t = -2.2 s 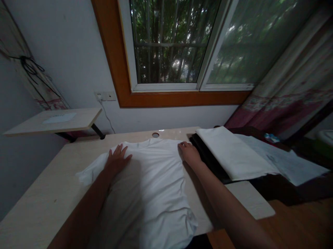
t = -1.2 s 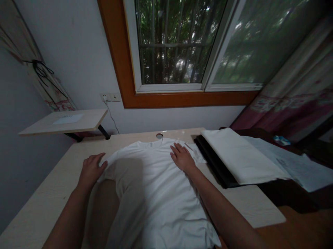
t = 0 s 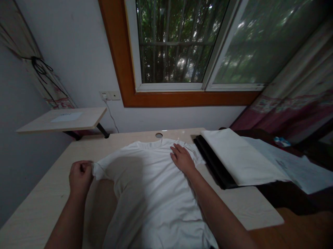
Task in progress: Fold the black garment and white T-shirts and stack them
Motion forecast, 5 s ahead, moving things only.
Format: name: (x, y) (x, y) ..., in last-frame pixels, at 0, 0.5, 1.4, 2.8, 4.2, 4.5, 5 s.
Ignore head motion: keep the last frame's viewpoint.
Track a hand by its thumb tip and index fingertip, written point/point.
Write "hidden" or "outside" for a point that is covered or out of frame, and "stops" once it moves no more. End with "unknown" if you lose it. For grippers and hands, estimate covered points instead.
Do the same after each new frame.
white T-shirt: (153, 192) (153, 192) (153, 191) (153, 191) (151, 179) stops
left hand: (89, 165)/(90, 163) (104, 167)/(103, 157) unknown
right hand: (172, 154)/(171, 148) (173, 154)/(171, 148) (173, 154)/(171, 148) (173, 154)/(171, 148) (169, 145)/(169, 139) (169, 144)/(169, 137) (177, 145)/(176, 142)

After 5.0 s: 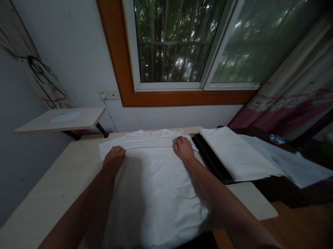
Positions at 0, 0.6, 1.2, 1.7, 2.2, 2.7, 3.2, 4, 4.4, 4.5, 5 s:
white T-shirt: (150, 178) (150, 177) (147, 167) (147, 168) (146, 163) (147, 159) (145, 156) stops
left hand: (124, 154)/(127, 152) (126, 161)/(125, 154) (125, 151)/(125, 144) (125, 162)/(128, 156) (129, 167)/(130, 158) (130, 166)/(133, 162) (142, 196)/(148, 182) (137, 174)/(138, 175) stops
right hand: (176, 144)/(175, 141) (174, 153)/(173, 147) (170, 143)/(168, 138) (175, 160)/(172, 154) (173, 160)/(171, 152) (173, 152)/(170, 147) (177, 164)/(174, 162) (179, 164)/(177, 163) (185, 161)/(181, 161) (186, 160)/(183, 160) (181, 169)/(179, 158)

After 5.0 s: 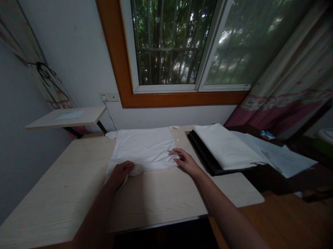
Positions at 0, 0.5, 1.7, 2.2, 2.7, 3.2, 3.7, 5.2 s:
white T-shirt: (144, 148) (145, 150) (147, 157) (148, 160) (148, 162) (147, 165) (148, 167) (149, 174)
left hand: (134, 164)/(135, 167) (137, 168)/(137, 170) (131, 183)/(135, 183) (128, 184)/(132, 184) (131, 168)/(132, 160) (128, 176)/(128, 164) (126, 170)/(128, 166) (128, 178)/(128, 166)
right hand: (175, 159)/(174, 151) (180, 157)/(181, 147) (185, 171)/(183, 163) (186, 167)/(182, 161) (166, 170)/(162, 162) (169, 179)/(165, 167) (169, 156)/(166, 151) (173, 168)/(171, 158)

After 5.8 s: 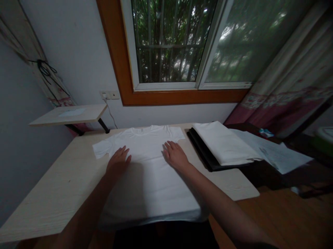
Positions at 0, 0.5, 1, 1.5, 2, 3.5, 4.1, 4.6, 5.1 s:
white T-shirt: (149, 172) (147, 174) (147, 186) (147, 185) (147, 180) (147, 176) stops
left hand: (129, 156)/(129, 150) (130, 160)/(129, 151) (128, 179)/(129, 167) (131, 151)/(130, 146) (131, 147)/(129, 141) (154, 142)/(153, 133) (153, 141)/(152, 133) (158, 140)/(160, 135) (161, 141)/(160, 134)
right hand: (165, 151)/(165, 144) (163, 156)/(163, 148) (168, 171)/(168, 161) (159, 144)/(158, 143) (161, 142)/(162, 136) (172, 143)/(173, 138) (164, 152)/(162, 144) (165, 152)/(162, 144) (169, 153)/(168, 143)

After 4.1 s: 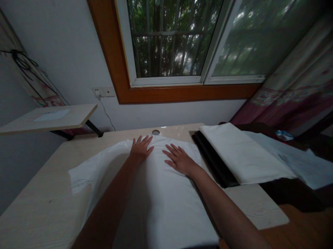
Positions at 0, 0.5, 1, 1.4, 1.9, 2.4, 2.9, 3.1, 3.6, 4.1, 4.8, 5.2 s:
white T-shirt: (146, 192) (146, 191) (145, 191) (145, 192) (145, 194) (140, 194) (137, 194) stops
left hand: (153, 147)/(152, 137) (159, 147)/(161, 140) (162, 147)/(161, 139) (161, 146)/(162, 137) (130, 153)/(127, 144) (114, 156)/(112, 147) (109, 155)/(109, 146) (119, 153)/(120, 144) (170, 156)/(168, 145) (172, 159)/(168, 147) (171, 158)/(170, 148) (164, 159)/(169, 146)
right hand: (166, 162)/(163, 152) (167, 162)/(164, 151) (172, 163)/(170, 150) (179, 152)/(177, 144) (179, 153)/(177, 144) (180, 152)/(178, 145) (185, 148)/(183, 144) (185, 148)/(185, 143) (185, 149)/(185, 143) (185, 149)/(185, 147) (187, 142)/(188, 139) (185, 144)/(183, 142)

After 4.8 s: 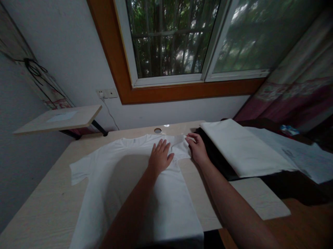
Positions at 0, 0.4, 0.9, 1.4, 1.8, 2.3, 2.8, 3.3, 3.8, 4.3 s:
left hand: (173, 155)/(171, 144) (166, 155)/(170, 143) (158, 149)/(163, 144) (153, 146)/(157, 142) (156, 145)/(155, 144) (153, 149)/(155, 143) (155, 148)/(157, 143) (158, 145)/(159, 141) (163, 143)/(164, 137) (165, 146)/(166, 138)
right hand: (187, 138)/(188, 135) (185, 141)/(183, 138) (174, 153)/(174, 148) (176, 161)/(174, 155) (174, 161)/(173, 155) (173, 161)/(173, 160) (178, 161)/(177, 160) (176, 162)/(176, 161) (176, 157)/(176, 158) (175, 158)/(180, 164)

